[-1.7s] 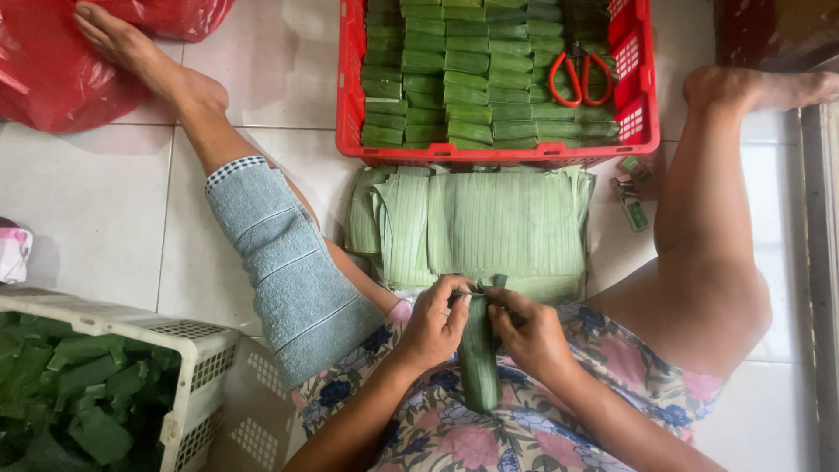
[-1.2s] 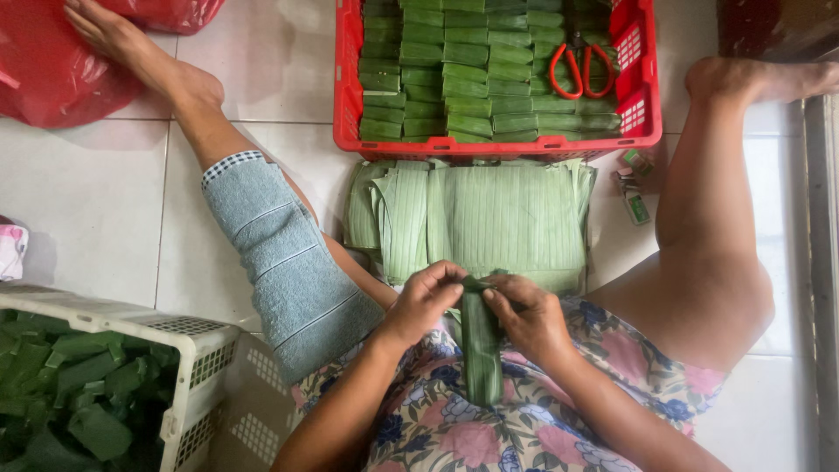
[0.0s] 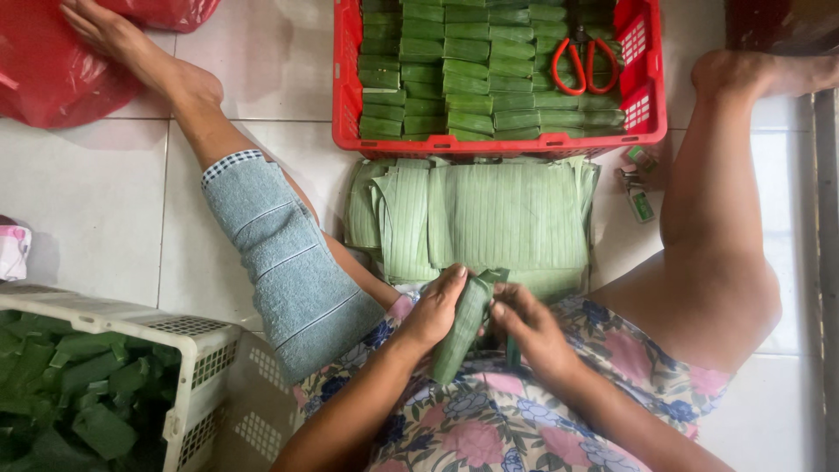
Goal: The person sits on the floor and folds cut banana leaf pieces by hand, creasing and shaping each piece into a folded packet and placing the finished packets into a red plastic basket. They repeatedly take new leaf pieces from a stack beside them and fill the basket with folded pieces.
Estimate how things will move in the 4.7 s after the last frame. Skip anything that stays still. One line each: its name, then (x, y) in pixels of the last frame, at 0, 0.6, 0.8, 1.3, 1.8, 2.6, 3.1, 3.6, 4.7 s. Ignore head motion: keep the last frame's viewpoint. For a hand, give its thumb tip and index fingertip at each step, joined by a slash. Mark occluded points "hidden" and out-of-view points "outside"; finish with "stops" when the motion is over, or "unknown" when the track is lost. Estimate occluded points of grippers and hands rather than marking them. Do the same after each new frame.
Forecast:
rolled banana leaf packet: (461, 328) (438, 359) (438, 364) (459, 333) (481, 300) (487, 360) (489, 360) (490, 362) (458, 366)
small dark teal stapler: (513, 347) (493, 319) (490, 320) (520, 294) hidden hidden hidden hidden (495, 343)
left hand: (461, 269)/(478, 284) (481, 302)/(469, 303) (484, 306)/(468, 307) (474, 290)/(486, 279) (488, 305)/(477, 266) (476, 326)/(481, 319) (488, 338)/(471, 315) (489, 326)/(481, 323) (479, 322)/(470, 319)
right hand: (498, 307)/(492, 296) (482, 337)/(496, 301) (482, 332)/(497, 309) (501, 300)/(502, 268) (508, 327)/(507, 313) (504, 323)/(498, 315) (501, 330)/(500, 319) (501, 319)/(500, 312) (484, 358)/(491, 319)

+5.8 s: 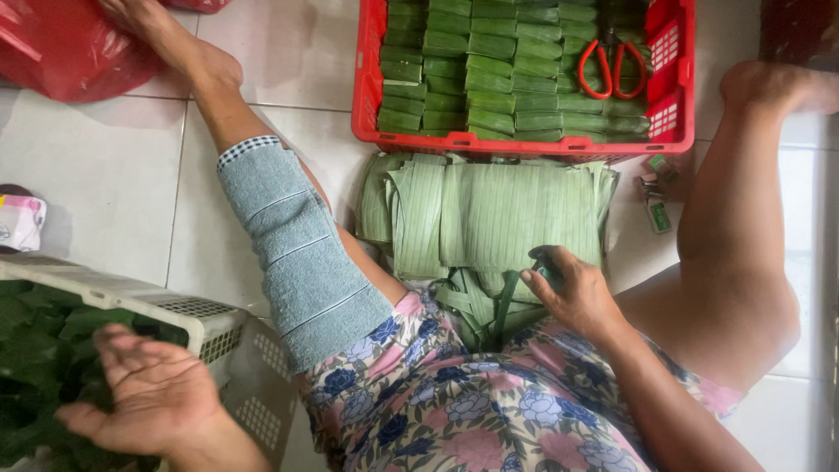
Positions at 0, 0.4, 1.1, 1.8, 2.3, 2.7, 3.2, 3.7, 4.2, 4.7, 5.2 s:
small dark teal stapler: (545, 266) (517, 233) (507, 236) (500, 221) (493, 221) (484, 254) (494, 107) hidden hidden hidden hidden
narrow banana leaf strip: (418, 216) (418, 216) (429, 213) (444, 207) (443, 216) (440, 216) (425, 204) (434, 209) (448, 225) (500, 258) (504, 228)
small folded leaf packet: hidden hidden hidden hidden hidden hidden hidden (447, 62) (468, 187) (488, 245) (491, 256)
left hand: (62, 396)/(109, 330) (424, 218)/(407, 194) (421, 203)/(420, 184) (431, 203)/(427, 183) (437, 198)/(437, 199) (435, 190)/(438, 188) (432, 197)/(442, 197) (442, 205)/(453, 208) (435, 197)/(454, 194) (480, 227)/(487, 215) (484, 236)/(492, 229)
right hand: (527, 275)/(540, 256) (508, 237)/(508, 214) (483, 233)/(486, 222) (485, 224)/(494, 210) (471, 210)/(473, 205) (463, 213)/(464, 220) (478, 97)/(477, 94) (447, 73)/(447, 45) (480, 204)/(472, 173) (531, 271)/(514, 242) (513, 278)/(512, 254)

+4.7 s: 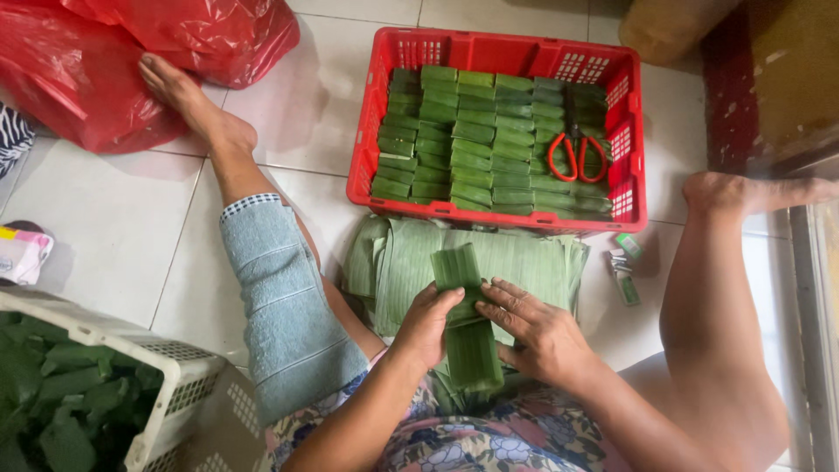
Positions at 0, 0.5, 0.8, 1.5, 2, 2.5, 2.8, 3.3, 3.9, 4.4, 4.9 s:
small dark teal stapler: hidden hidden hidden (537, 329) (543, 319) (543, 320) (542, 321) (542, 321) (542, 324) (502, 329) (510, 301)
narrow banana leaf strip: (467, 321) (471, 292) (465, 308) (493, 292) (515, 281) (514, 279) (514, 278) (511, 279) (507, 280) hidden hidden
small folded leaf packet: (465, 309) (468, 320) (465, 318) (493, 292) (515, 281) (514, 279) (514, 278) (511, 279) (507, 280) hidden hidden
wide banana leaf wrapper: (518, 271) (518, 271) (518, 271) (518, 271) (518, 271) (494, 281) (483, 290) (479, 294) (479, 294) (484, 286) (475, 297)
left hand: (459, 292)/(467, 281) (464, 301)/(472, 294) (443, 304)/(461, 294) (462, 271)/(460, 272) (470, 265)/(452, 224) (455, 244)/(449, 239) (446, 246)/(438, 236) (424, 274)/(421, 261) (434, 281)/(428, 280) (435, 273)/(451, 275) (469, 305)/(467, 288)
right hand: (503, 337)/(486, 308) (486, 343)/(483, 319) (477, 337)/(472, 311) (495, 293)/(502, 277) (514, 269)/(519, 259) (515, 272)/(517, 261) (515, 271)/(517, 260) (513, 272)/(516, 260) (510, 273)/(514, 261) (481, 292)/(485, 287) (492, 300)/(486, 290)

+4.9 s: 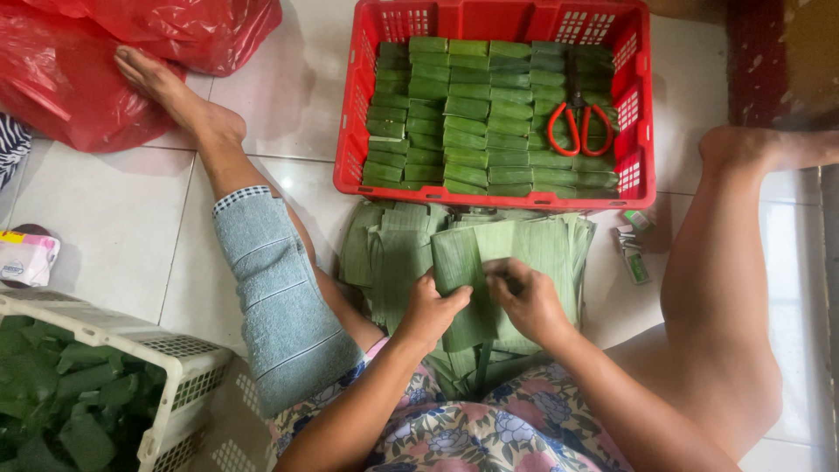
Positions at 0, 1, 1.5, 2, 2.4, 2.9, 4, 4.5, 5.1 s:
small dark teal stapler: (513, 283) hidden hidden hidden hidden hidden hidden (479, 383) (492, 364)
wide banana leaf wrapper: (469, 286) (440, 352) (433, 376) (439, 396) (438, 408) (438, 407) (418, 397) (397, 423) (418, 407)
left hand: (470, 289)/(468, 272) (460, 331)/(456, 305) (454, 354)/(459, 318) (463, 325)/(462, 322) (457, 342)/(460, 334) (462, 348)/(452, 329) (459, 332)/(464, 342) (464, 360)/(455, 356) (467, 351)/(473, 348)
right hand: (493, 283)/(487, 272) (478, 339)/(479, 321) (482, 336)/(489, 332) (473, 329)/(473, 331) (488, 336)/(486, 329) (483, 351)/(482, 343) (477, 371)/(480, 346) (467, 397)/(482, 358) (487, 370)/(487, 334)

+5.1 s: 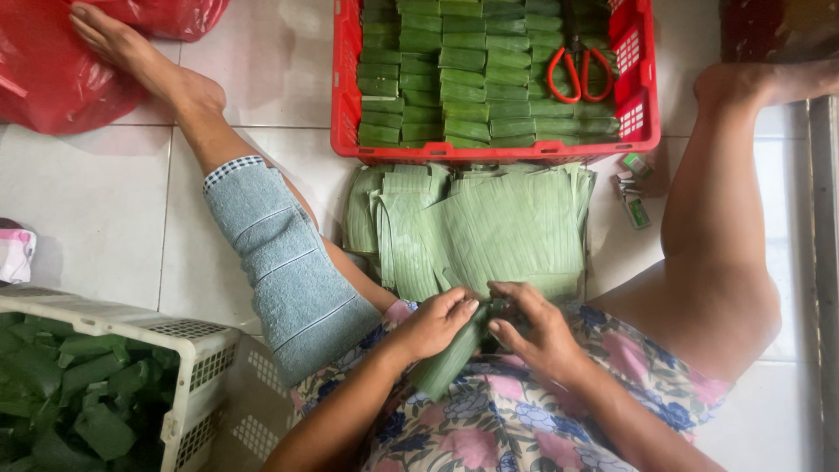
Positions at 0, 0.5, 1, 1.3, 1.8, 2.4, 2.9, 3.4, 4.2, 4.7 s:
small dark teal stapler: (505, 315) (528, 331) hidden hidden hidden hidden hidden (493, 338) (545, 270) (502, 261)
wide banana leaf wrapper: (451, 354) (480, 292) (494, 345) (494, 361) (494, 358) (492, 355) (469, 340) (478, 333) (340, 304) hidden
left hand: (477, 306)/(482, 303) (490, 312)/(479, 270) (488, 310)/(491, 298) (489, 331)/(495, 325) (495, 343)/(475, 317) (488, 314)/(485, 314) (473, 303)/(476, 308) (476, 314)/(475, 311) (348, 299)/(344, 268) (309, 286)/(285, 271)
right hand: (500, 321)/(498, 286) (515, 335)/(510, 308) (512, 311)/(512, 304) (517, 324)/(513, 317) (507, 335)/(507, 322) (505, 313)/(505, 314) (494, 333)/(487, 306) (483, 353)/(491, 310) (529, 278)/(529, 248) (506, 257)/(495, 238)

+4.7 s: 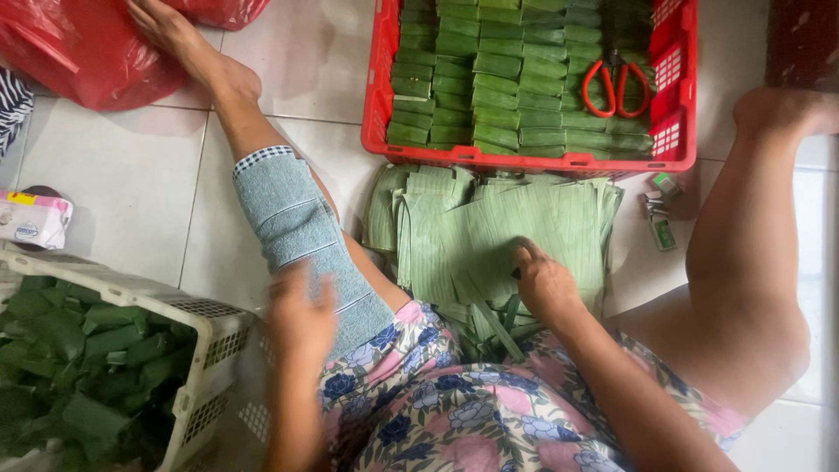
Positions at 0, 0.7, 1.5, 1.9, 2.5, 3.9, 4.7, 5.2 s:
small dark teal stapler: (519, 271) (543, 253) (548, 245) (530, 259) (508, 283) hidden hidden hidden
narrow banana leaf strip: (425, 239) (442, 240) (521, 240) (494, 247) (476, 250) (465, 235) (469, 251) (474, 226)
small folded leaf packet: hidden hidden hidden hidden hidden (464, 74) (479, 240) (481, 250)
left hand: (326, 278)/(305, 261) (433, 230)/(417, 212) (448, 204)/(439, 196) (478, 226)/(475, 227) (469, 244)/(470, 235) (468, 226)/(465, 231) (473, 229)/(471, 230) (486, 241)/(495, 236)
right hand: (524, 267)/(515, 247) (519, 248)/(522, 230) (538, 241)/(542, 231) (505, 249)/(510, 243) (501, 278)/(502, 245) (452, 88)/(455, 58) (507, 272)/(501, 254) (499, 255)/(507, 229)

